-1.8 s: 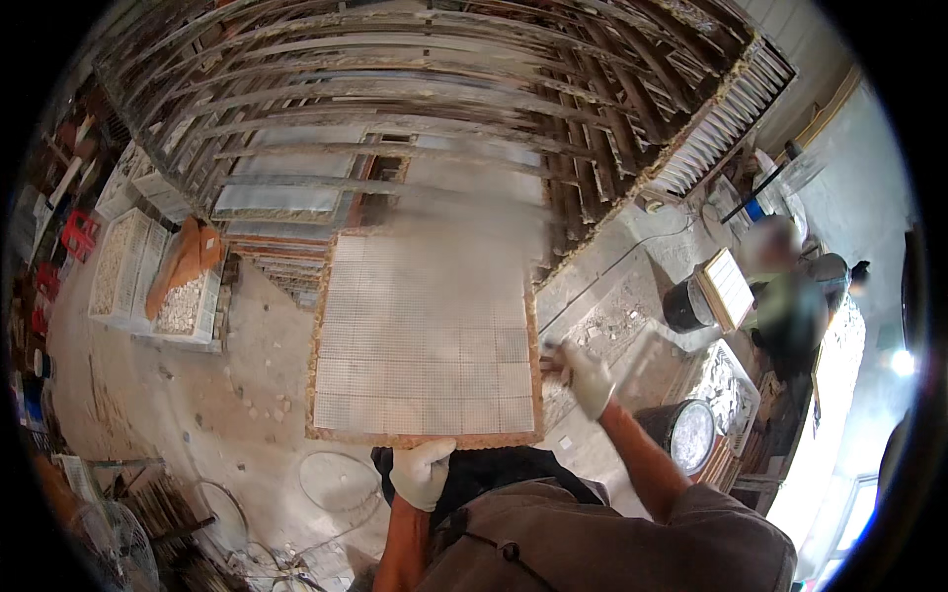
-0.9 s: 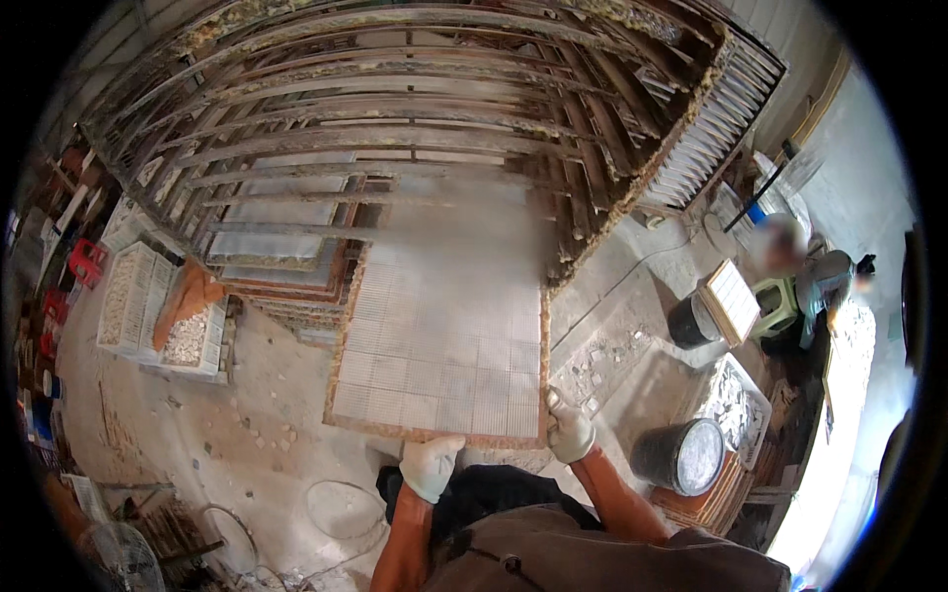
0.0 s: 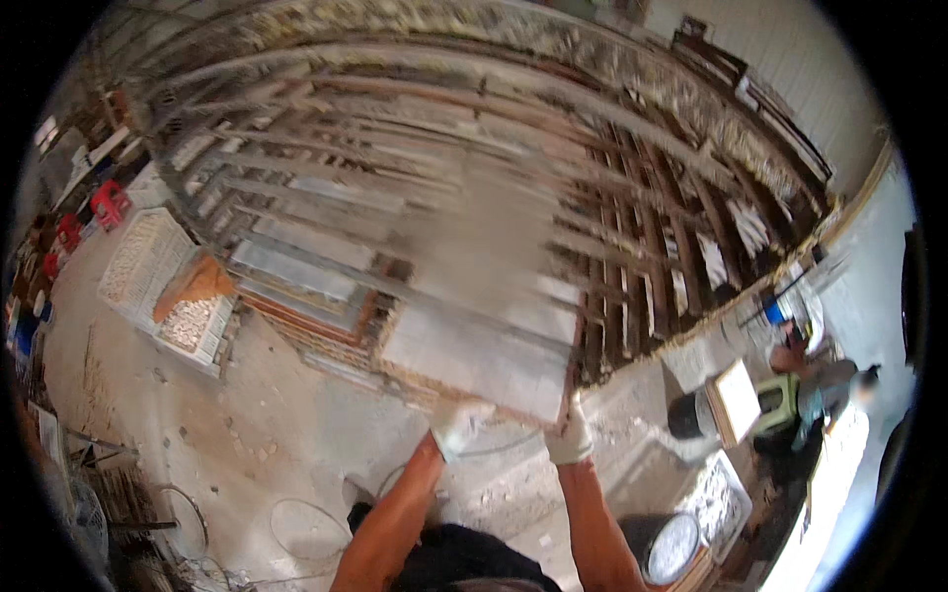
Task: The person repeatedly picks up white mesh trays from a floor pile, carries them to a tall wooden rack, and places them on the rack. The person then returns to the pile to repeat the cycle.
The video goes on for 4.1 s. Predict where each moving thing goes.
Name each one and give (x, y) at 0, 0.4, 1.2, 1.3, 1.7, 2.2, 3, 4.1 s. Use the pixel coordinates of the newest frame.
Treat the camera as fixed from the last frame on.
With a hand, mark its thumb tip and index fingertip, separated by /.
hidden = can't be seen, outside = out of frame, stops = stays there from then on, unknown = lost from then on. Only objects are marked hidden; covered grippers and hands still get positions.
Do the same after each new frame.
left hand: (482, 404)/(488, 409) (483, 392)/(488, 388) (504, 376)/(505, 376) (510, 369)/(513, 369) (512, 356)/(518, 345) (504, 358)/(507, 359) (413, 512)/(420, 516) outside
right hand: (567, 397)/(559, 385) (573, 419)/(548, 414) (567, 393)/(553, 391) (568, 388)/(555, 387) (570, 378)/(555, 377) (544, 439)/(537, 431) outside (220, 554)/(222, 550)

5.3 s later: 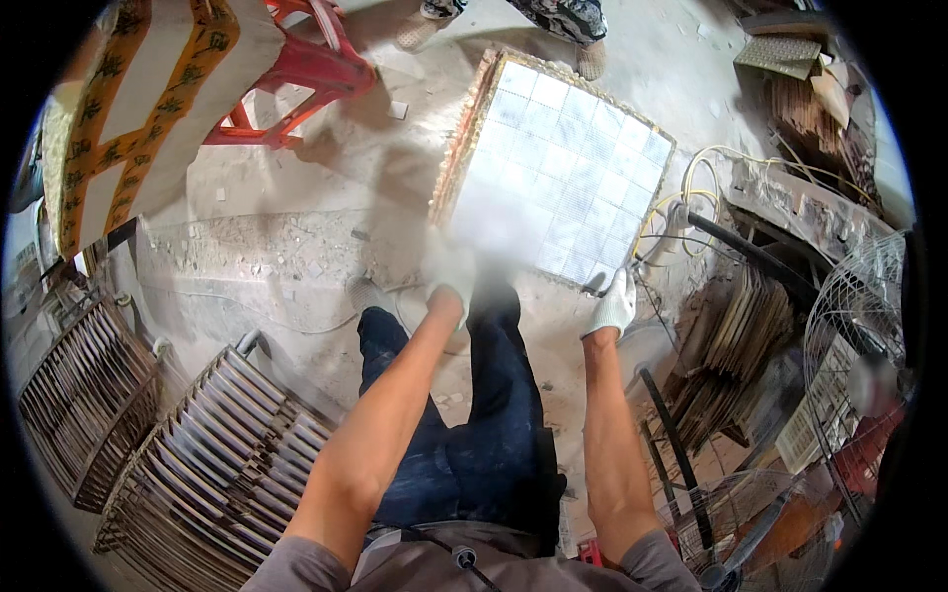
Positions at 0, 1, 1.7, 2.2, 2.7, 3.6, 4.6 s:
white mesh tile tray: (560, 175) (564, 187) (334, 458) (229, 511) (254, 557) (222, 539) (171, 514)
left hand: (456, 255)/(434, 227) (455, 175)/(449, 208) (322, 446)/(358, 431) (288, 512)/(301, 493) (331, 549)/(331, 530) (295, 537)/(293, 524) (230, 518)/(233, 502)
right hand: (625, 270)/(627, 266) (672, 269)/(645, 254) (557, 349)/(538, 327) (193, 436)/(211, 419) (194, 463)/(202, 453) (169, 458)/(181, 454) (129, 421)/(138, 411)

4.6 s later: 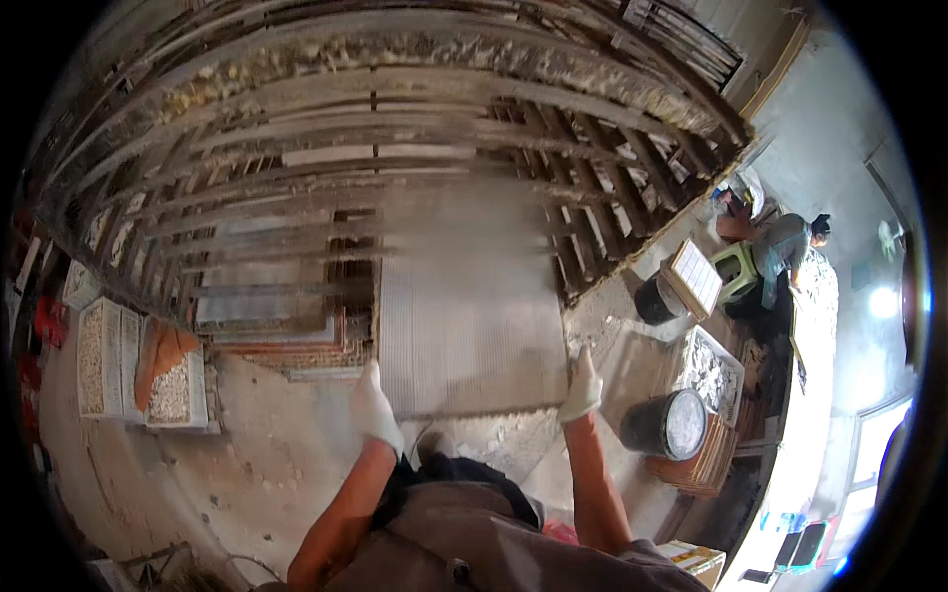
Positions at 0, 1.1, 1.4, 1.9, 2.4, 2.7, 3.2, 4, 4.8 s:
white mesh tile tray: (471, 303) (461, 282) (460, 264) (463, 261) (457, 261) (457, 260) (464, 246) (472, 252) hidden
left hand: (370, 365)/(380, 365) (362, 295)/(366, 302) (369, 283)/(370, 298) (367, 298)/(372, 301) (378, 311)/(384, 318) (378, 298)/(380, 309) (373, 288)/(375, 296) (398, 419)/(392, 429) outside
right hand: (582, 353)/(571, 355) (569, 339)/(550, 335) (559, 320)/(543, 317) (563, 305)/(548, 307) (564, 305)/(549, 307) (562, 300)/(548, 302) (552, 291)/(536, 297) (363, 590)/(354, 585) outside

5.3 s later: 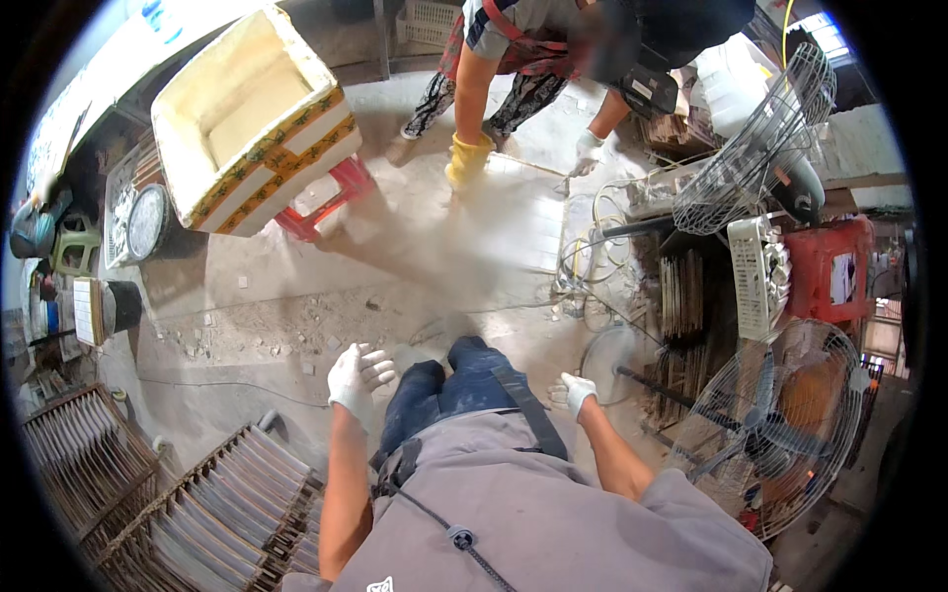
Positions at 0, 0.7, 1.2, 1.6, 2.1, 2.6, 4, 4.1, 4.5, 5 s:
left hand: (352, 347)/(367, 349) (329, 371)/(342, 372) (335, 379)/(348, 381) (349, 380)/(360, 381) (399, 343)/(404, 343) (431, 335)/(426, 323) (464, 274)/(446, 256) (465, 267)/(449, 249) (469, 253)/(452, 246) (465, 254)/(457, 256)
right hand: (562, 374)/(556, 380) (540, 405)/(539, 408) (540, 419)/(539, 417) (553, 407)/(545, 410) (588, 363)/(584, 364) (585, 327)/(582, 330) (572, 251)/(564, 255) (572, 251)/(564, 254) (571, 255)/(561, 255) (569, 261)/(560, 261)

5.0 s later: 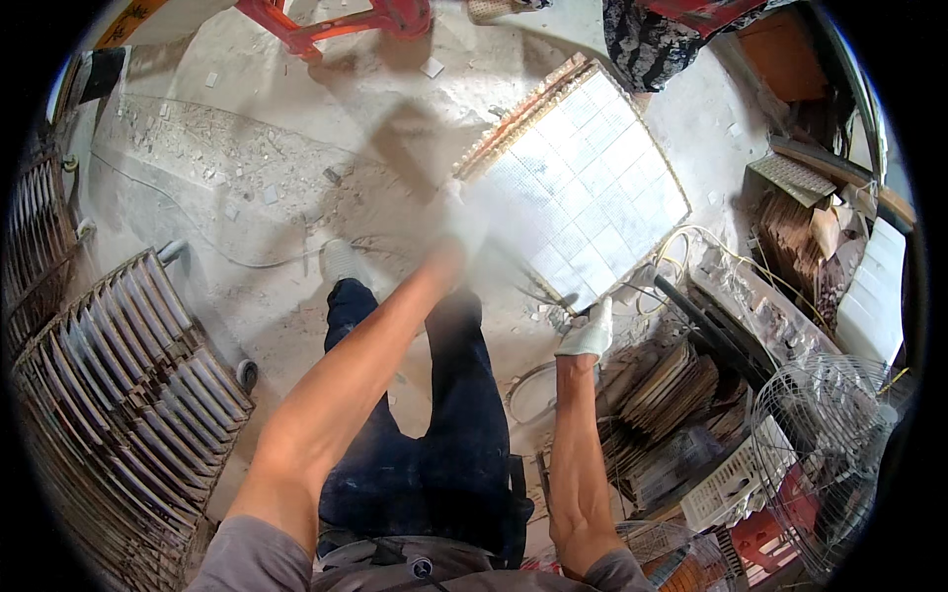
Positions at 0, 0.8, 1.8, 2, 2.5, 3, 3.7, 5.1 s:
white mesh tile tray: (578, 186) (575, 183) (560, 193) (558, 192) (559, 215) (589, 222) (580, 226) (125, 471)
left hand: (479, 203)/(467, 197) (442, 191)/(428, 194) (466, 185)/(461, 188) (447, 183)/(457, 188) (448, 188)/(444, 189) (485, 221)/(468, 232) (508, 209)/(492, 235) (201, 496)/(208, 476)
right hand: (605, 300)/(594, 289) (500, 149)/(511, 110) (464, 196)/(467, 189) (460, 201)/(462, 196) (474, 263)/(476, 251) (638, 314)/(621, 310) (674, 318)/(649, 295) (81, 392)/(112, 388)

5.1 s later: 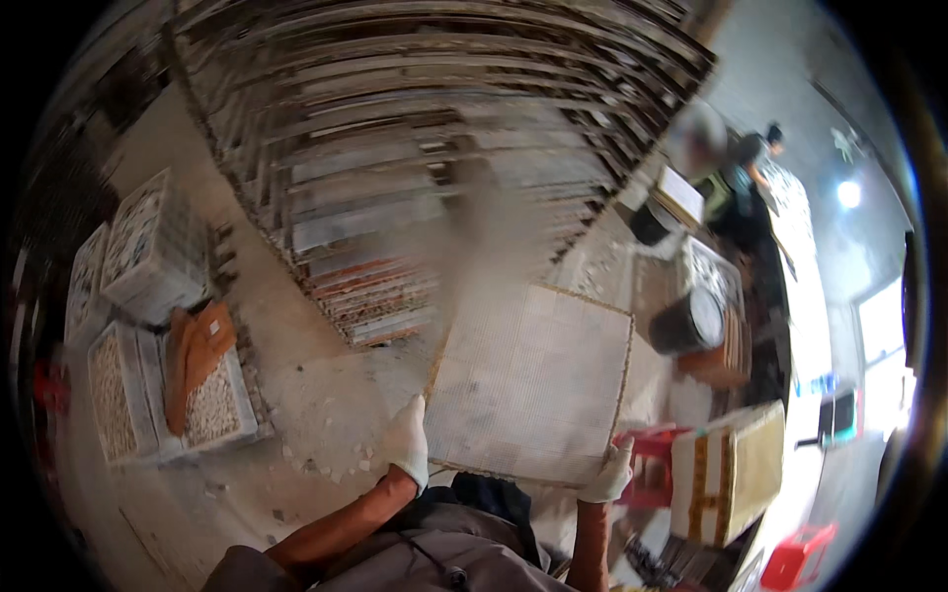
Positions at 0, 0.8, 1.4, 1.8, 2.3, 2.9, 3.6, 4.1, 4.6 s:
white mesh tile tray: (529, 382) (411, 283) (403, 258) (377, 241) (363, 217) (367, 227) (365, 202) (364, 206) (368, 193)
left hand: (410, 403)/(419, 410) (325, 363)/(338, 360) (333, 311)/(333, 313) (299, 285)/(305, 287) (283, 273)/(294, 278) (306, 301)/(310, 294) (300, 271)/(301, 270) (300, 268)/(307, 274) (328, 258)/(332, 262)
right hand: (628, 444)/(598, 443) (544, 296)/(523, 300) (540, 243)/(509, 257) (494, 220)/(472, 226) (484, 211)/(472, 217) (475, 227)/(451, 237) (459, 208)/(443, 207) (460, 209)/(451, 225) (468, 223)/(461, 231)

